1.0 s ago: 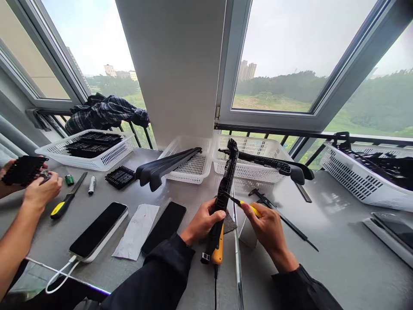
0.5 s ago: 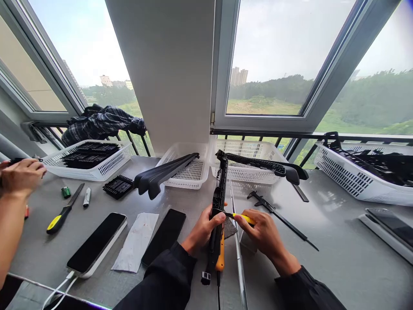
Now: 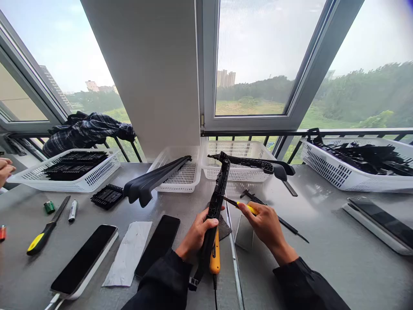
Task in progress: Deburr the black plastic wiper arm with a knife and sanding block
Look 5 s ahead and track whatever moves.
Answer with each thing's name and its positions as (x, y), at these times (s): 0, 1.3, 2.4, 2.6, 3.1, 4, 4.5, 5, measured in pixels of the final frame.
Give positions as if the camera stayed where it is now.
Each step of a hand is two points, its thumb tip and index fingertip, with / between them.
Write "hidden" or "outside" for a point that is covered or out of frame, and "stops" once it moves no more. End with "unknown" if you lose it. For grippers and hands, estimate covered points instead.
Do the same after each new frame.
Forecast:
long black plastic wiper arm: (214, 213) (208, 226) (212, 236) (212, 237) (211, 236) (206, 244) stops
yellow-handled deburring knife: (244, 207) (232, 213) (235, 209) (241, 205) (239, 209) (235, 211) (239, 209) (240, 206)
left hand: (218, 221)/(223, 210) (210, 211)/(217, 202) (223, 217)/(221, 218) (223, 216)/(223, 220) (220, 221)/(220, 211) (209, 208)/(214, 203) (213, 212)/(218, 208) (213, 213)/(218, 207)
right hand: (239, 204)/(253, 221) (229, 211)/(242, 226) (232, 206)/(244, 225) (237, 204)/(247, 222) (235, 205)/(247, 223) (231, 209)/(245, 225) (235, 206)/(249, 222) (236, 206)/(248, 221)

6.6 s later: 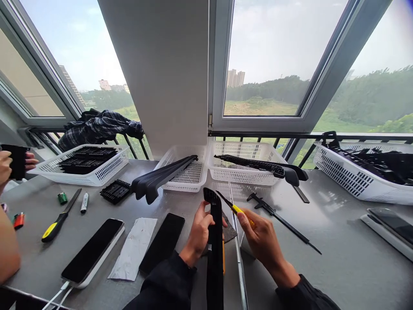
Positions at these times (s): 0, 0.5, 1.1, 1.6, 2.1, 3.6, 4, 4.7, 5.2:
long black plastic wiper arm: (215, 260) (215, 268) (215, 274) (215, 273) (214, 271) (214, 271) (214, 270) (213, 279) (211, 274)
yellow-handled deburring knife: (237, 210) (243, 217) (243, 219) (241, 220) (240, 221) (242, 216) (246, 217) (244, 221) (245, 217)
left hand: (216, 218)/(215, 205) (222, 209)/(226, 213) (220, 207)/(225, 209) (221, 207)/(224, 208) (220, 206)/(224, 210) (228, 213)/(230, 214) (228, 216)/(231, 214) (230, 223)/(234, 220) (227, 219)/(230, 214)
right hand: (239, 213)/(232, 215) (237, 214)/(233, 219) (233, 216)/(237, 227) (231, 215)/(235, 228) (231, 215)/(234, 227) (234, 216)/(239, 222) (237, 213)/(241, 223) (237, 216)/(236, 222) (236, 213)/(237, 220)

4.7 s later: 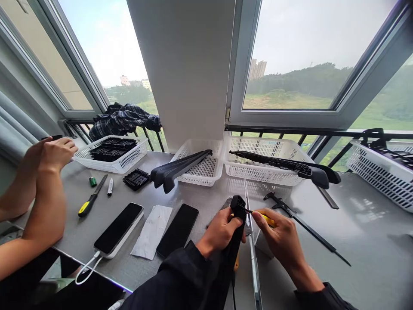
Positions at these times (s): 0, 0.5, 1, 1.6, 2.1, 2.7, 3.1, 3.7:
long black plastic wiper arm: (226, 268) (224, 263) (226, 260) (224, 259) (225, 256) (224, 253) (221, 252) (221, 258)
yellow-handled deburring knife: (261, 217) (262, 214) (253, 212) (251, 216) (254, 214) (261, 213) stops
left hand: (245, 217)/(249, 215) (242, 213)/(245, 209) (240, 211)/(244, 209) (221, 196)/(237, 200) (224, 195)/(238, 201) (227, 196)/(242, 220) (226, 196)/(242, 210) (224, 194)/(242, 211)
right hand: (254, 211)/(252, 218) (253, 209)/(252, 216) (247, 212)/(249, 213) (245, 214)/(248, 218) (247, 213)/(248, 220) (255, 208)/(271, 228) (254, 209)/(268, 228) (254, 210)/(265, 228)

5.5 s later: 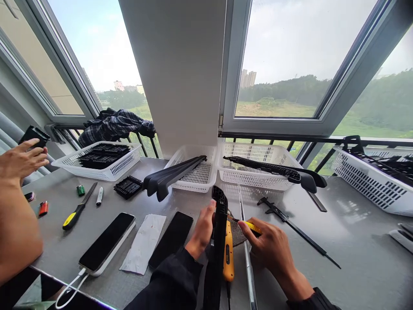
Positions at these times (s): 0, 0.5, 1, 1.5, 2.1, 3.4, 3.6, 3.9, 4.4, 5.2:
long black plastic wiper arm: hidden (218, 252) (221, 250) (217, 244) (219, 239) (217, 239) (217, 239) (233, 246) (242, 250) (239, 234)
yellow-handled deburring knife: (245, 224) (252, 218) (255, 218) (248, 225) (252, 221) (242, 229) (241, 228) (250, 220) (252, 221) (249, 226)
right hand: (240, 223)/(250, 236) (248, 217)/(257, 233) (249, 216)/(260, 234) (241, 223)/(255, 240) (247, 219)/(257, 238) (240, 224)/(248, 242) (237, 225)/(245, 243) (246, 217)/(250, 234) (250, 215)/(252, 236) (244, 222)/(258, 243)

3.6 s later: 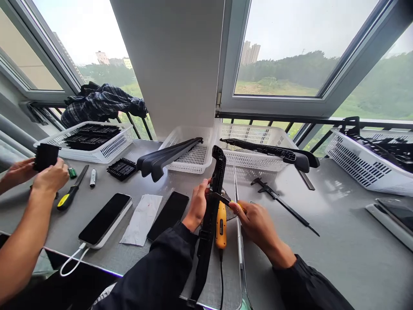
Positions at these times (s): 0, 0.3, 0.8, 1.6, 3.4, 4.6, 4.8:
long black plastic wiper arm: (210, 215) (225, 220) (233, 223) (231, 210) (219, 209) stops
yellow-handled deburring knife: (234, 205) (242, 198) (244, 199) (241, 203) (246, 200) (242, 199) (242, 199)
left hand: (209, 177)/(217, 181) (227, 193)/(230, 186) (232, 197)/(230, 184) (233, 201)/(224, 188) (223, 197)/(229, 187) unknown
right hand: (230, 203)/(237, 218) (238, 195)/(241, 210) (243, 193)/(243, 212) (237, 199)/(248, 217) (240, 197)/(252, 215) (238, 197)/(247, 212) (237, 198)/(243, 210)

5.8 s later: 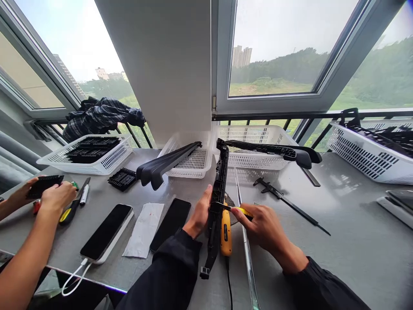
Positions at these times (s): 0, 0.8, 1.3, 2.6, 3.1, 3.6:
long black plastic wiper arm: (217, 203) (218, 196) (220, 196) (211, 183) (218, 187) (217, 189)
yellow-handled deburring knife: (237, 210) (240, 207) (240, 206) (245, 204) stops
left hand: (212, 182)/(225, 197) (211, 182)/(227, 188) (212, 183)/(227, 191) (220, 187)/(215, 176) (223, 190)/(220, 176) (216, 186)/(218, 179)
right hand: (231, 208)/(248, 223) (234, 205)/(252, 222) (235, 203)/(251, 221) (236, 200)/(246, 214) (237, 199)/(249, 217) (233, 202)/(241, 219)

